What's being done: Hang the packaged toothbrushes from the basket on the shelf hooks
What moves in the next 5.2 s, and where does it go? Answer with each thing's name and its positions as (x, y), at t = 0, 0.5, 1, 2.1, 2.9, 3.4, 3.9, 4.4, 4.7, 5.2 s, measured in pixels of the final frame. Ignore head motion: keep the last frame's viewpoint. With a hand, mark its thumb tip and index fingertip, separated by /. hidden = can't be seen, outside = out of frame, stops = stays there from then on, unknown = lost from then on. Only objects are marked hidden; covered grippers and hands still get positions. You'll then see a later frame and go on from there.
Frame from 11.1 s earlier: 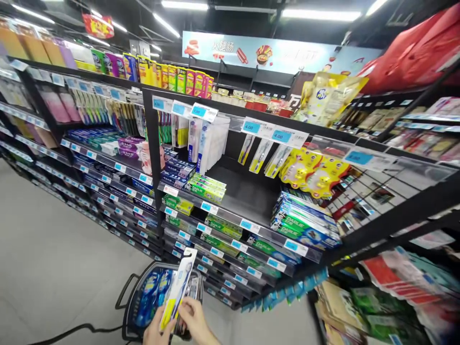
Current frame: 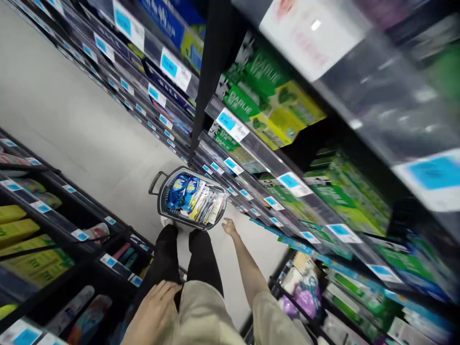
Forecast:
green and white toothbrush pack: hidden hidden hidden (149, 300) (71, 288) (106, 249) (103, 197) outside hidden hidden
left hand: (166, 298)/(182, 288) (168, 293)/(177, 283) (179, 289)/(183, 284) (151, 341)/(179, 287) outside/(95, 295) (87, 324)/(108, 276) (77, 253)/(93, 234) outside outside outside
right hand: (223, 222)/(221, 218) (220, 205)/(220, 203) unknown

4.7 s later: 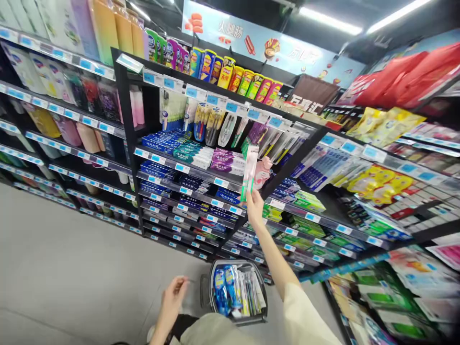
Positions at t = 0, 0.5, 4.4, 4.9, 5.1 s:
green and white toothbrush pack: (249, 173) (247, 144) hidden hidden hidden
left hand: (188, 279)/(187, 281) (191, 274)/(191, 277) (261, 341)/outside outside (263, 337)/(260, 337)
right hand: (246, 190)/(245, 186) (243, 156)/(243, 156) (250, 280)/(250, 279) unknown

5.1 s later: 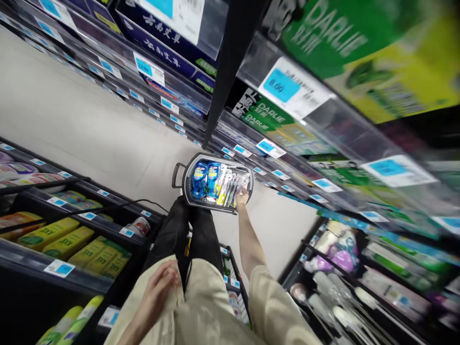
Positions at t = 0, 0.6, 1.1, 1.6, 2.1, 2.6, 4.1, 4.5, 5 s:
purple and white pack with pink toothbrush: (243, 186) (240, 242) (257, 252) (276, 244) hidden hidden hidden hidden hidden
left hand: (171, 273)/(174, 264) (219, 274)/(217, 255) (225, 299)/(223, 276) (242, 310)/(233, 268) (245, 306)/(240, 281) (221, 287)/(222, 260) (212, 293)/(212, 284) (187, 267)/(187, 261) (175, 260)/(176, 258)
right hand: (236, 192)/(238, 189) (245, 240)/(249, 240) (290, 294)/(293, 268) outside/(277, 304) unknown

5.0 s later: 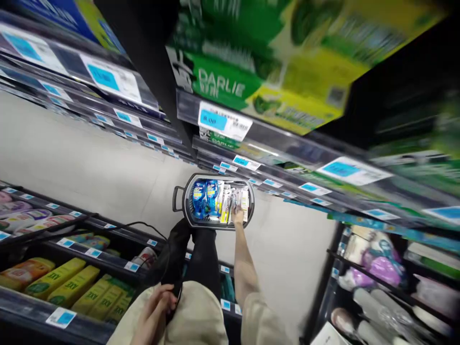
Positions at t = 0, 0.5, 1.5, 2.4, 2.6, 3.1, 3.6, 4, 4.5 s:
yellow and white pack with blue toothbrush: (236, 201) (244, 210) (172, 328) outside outside outside hidden hidden hidden
yellow and white pack with dark toothbrush: hidden (238, 211) (82, 309) outside outside outside outside outside outside
left hand: (168, 292)/(172, 288) (168, 282)/(178, 270) (89, 341)/(120, 293) outside/(300, 336) outside/(323, 342) outside outside outside outside
right hand: (232, 206)/(233, 205) (246, 225)/(247, 219) (171, 326)/(195, 290) outside/(356, 337) outside outside unknown

